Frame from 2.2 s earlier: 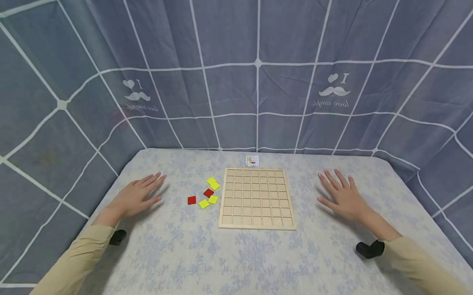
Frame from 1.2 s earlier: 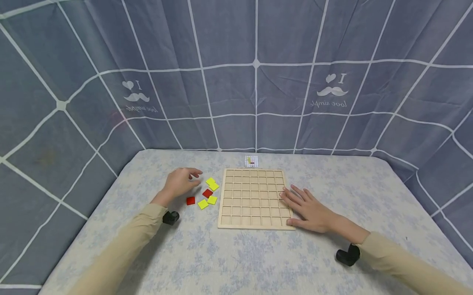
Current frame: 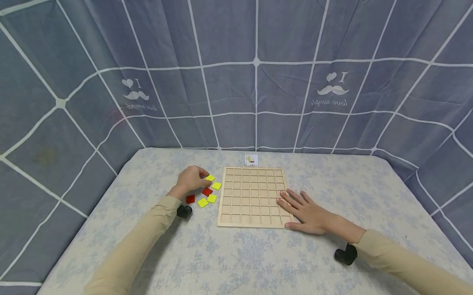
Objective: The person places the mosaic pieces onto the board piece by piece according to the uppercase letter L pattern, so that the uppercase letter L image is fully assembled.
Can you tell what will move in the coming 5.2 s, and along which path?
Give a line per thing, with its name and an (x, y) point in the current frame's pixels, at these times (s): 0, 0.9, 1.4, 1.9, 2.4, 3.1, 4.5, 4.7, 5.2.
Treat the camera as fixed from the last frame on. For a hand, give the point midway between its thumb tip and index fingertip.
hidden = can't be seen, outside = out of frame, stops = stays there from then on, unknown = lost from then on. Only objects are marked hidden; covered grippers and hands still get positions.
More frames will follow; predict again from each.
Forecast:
yellow square tile: (210, 178) (211, 174) (222, 172) (236, 175) (244, 176) stops
left hand: (207, 180) (208, 176) (220, 174) (233, 177) (240, 177) (243, 178) (241, 175) (233, 174) (217, 182)

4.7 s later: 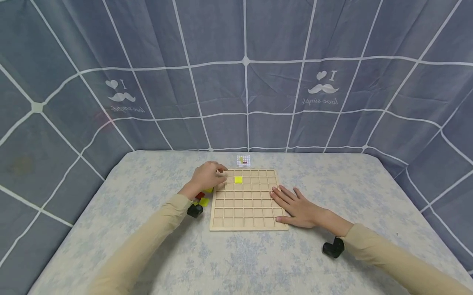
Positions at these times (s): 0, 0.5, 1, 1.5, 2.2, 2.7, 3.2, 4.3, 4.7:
yellow square tile: (209, 190) (209, 190) (209, 188) (209, 188) (210, 184) (220, 184) (234, 186) (239, 186) (238, 186)
left hand: (225, 176) (208, 185) (205, 189) (205, 189) (205, 187) (217, 186) (231, 187) stops

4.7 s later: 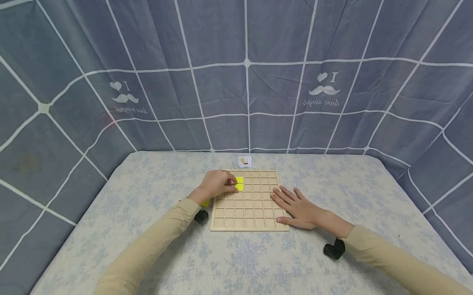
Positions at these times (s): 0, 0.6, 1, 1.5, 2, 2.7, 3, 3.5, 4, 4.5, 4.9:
yellow square tile: (196, 207) (196, 207) (196, 207) (196, 207) (196, 207) (195, 206) (197, 205) (206, 197) (226, 191) (235, 194) (238, 194)
left hand: (235, 187) (217, 184) (203, 192) (192, 206) (194, 209) (193, 210) (194, 208) (204, 200) (225, 194) (234, 195) (236, 196)

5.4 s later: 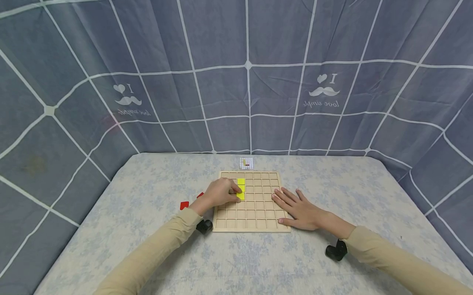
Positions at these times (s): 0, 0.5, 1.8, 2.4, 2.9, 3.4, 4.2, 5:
yellow square tile: (207, 203) (207, 203) (207, 203) (207, 202) (207, 203) (212, 201) (232, 202) (240, 203)
left hand: (239, 197) (239, 198) (208, 203) (204, 205) (204, 206) (210, 204) (231, 205) (238, 205)

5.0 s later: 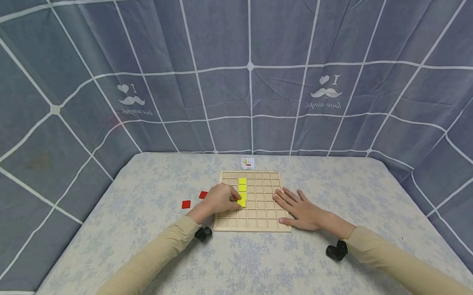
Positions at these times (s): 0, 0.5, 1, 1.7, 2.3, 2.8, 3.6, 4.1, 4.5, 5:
red square tile: (203, 195) (203, 195) (203, 195) (203, 195) (203, 195) (203, 195) (204, 195) (205, 195) (206, 196) (217, 195)
left hand: (239, 204) (240, 205) (240, 206) (226, 197) (203, 196) (197, 195) (200, 196) (201, 197) (202, 198) (214, 197)

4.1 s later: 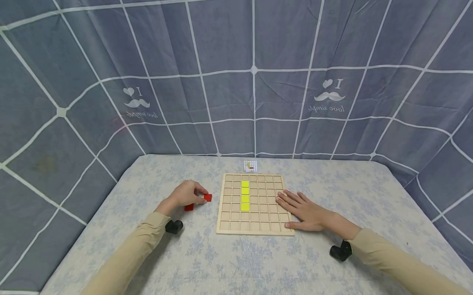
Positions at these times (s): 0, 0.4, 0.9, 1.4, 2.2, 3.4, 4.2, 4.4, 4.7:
red square tile: (208, 197) (209, 198) (220, 197) (241, 197) (254, 206) stops
left hand: (204, 199) (205, 200) (217, 199) (238, 200) (251, 208) (249, 204) (216, 201) (206, 202) (194, 204)

